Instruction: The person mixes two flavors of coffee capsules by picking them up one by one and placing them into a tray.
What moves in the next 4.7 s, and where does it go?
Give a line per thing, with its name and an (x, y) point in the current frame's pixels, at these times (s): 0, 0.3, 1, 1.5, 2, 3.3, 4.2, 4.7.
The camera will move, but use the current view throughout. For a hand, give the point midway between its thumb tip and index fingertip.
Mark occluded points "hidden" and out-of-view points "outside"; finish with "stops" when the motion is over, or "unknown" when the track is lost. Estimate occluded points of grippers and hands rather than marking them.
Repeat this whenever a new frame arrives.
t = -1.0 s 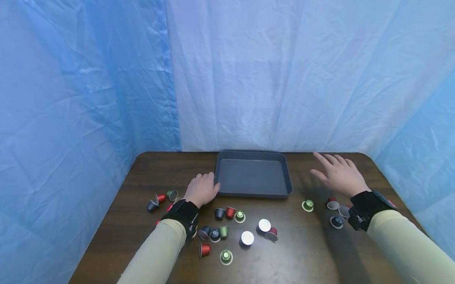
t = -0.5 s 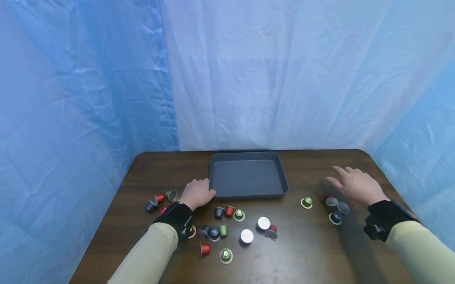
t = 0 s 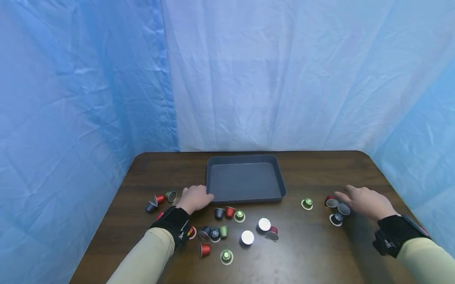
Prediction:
red coffee capsule: (344, 208) (344, 208) (345, 210) (348, 211) (350, 211) (316, 186) (298, 186) (291, 186)
right hand: (337, 193) (338, 200) (340, 204) (340, 206) (342, 208) (310, 189) (293, 188) (286, 189)

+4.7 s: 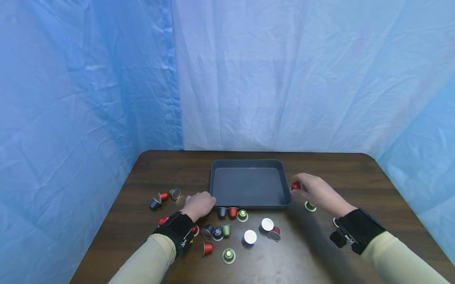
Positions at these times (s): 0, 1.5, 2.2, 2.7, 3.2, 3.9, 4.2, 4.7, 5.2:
red coffee capsule: (295, 187) (282, 198) (282, 200) stops
right hand: (289, 190) (277, 200) (277, 202) (276, 203) (275, 203) (274, 198) (278, 195) (290, 192) (302, 193)

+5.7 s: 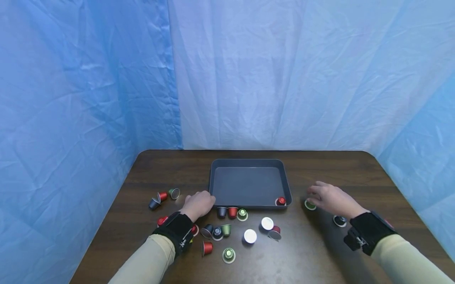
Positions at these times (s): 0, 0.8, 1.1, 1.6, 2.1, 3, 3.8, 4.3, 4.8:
green coffee capsule: (311, 204) (310, 203) (309, 203) (307, 198) (305, 195) (299, 191) (292, 189) (287, 191) (280, 193)
right hand: (304, 199) (304, 204) (303, 203) (301, 199) (300, 195) (295, 191) (288, 191) (283, 192) (276, 195)

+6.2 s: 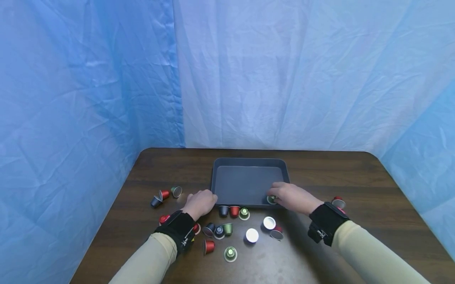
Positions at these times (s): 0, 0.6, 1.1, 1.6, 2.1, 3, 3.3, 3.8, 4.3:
right hand: (269, 199) (268, 200) (268, 199) (271, 196) (280, 194) (299, 191) (304, 191) (315, 191) (324, 191)

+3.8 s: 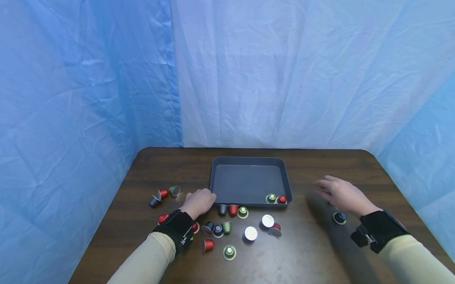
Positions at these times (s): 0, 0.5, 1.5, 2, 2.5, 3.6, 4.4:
red coffee capsule: (336, 199) (336, 199) (336, 199) (335, 201) (333, 198) (318, 190) (304, 186)
right hand: (313, 189) (322, 189) (334, 193) (332, 198) (329, 200) (314, 193) (299, 189)

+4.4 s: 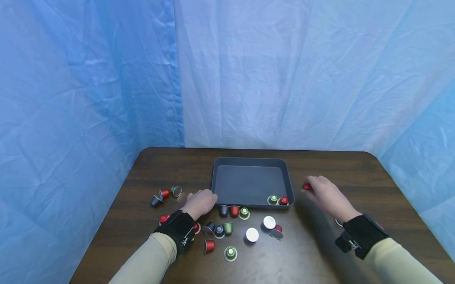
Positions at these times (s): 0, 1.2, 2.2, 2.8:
red coffee capsule: (306, 188) (289, 187) (272, 191) (265, 196)
right hand: (301, 191) (284, 190) (268, 194) (262, 196)

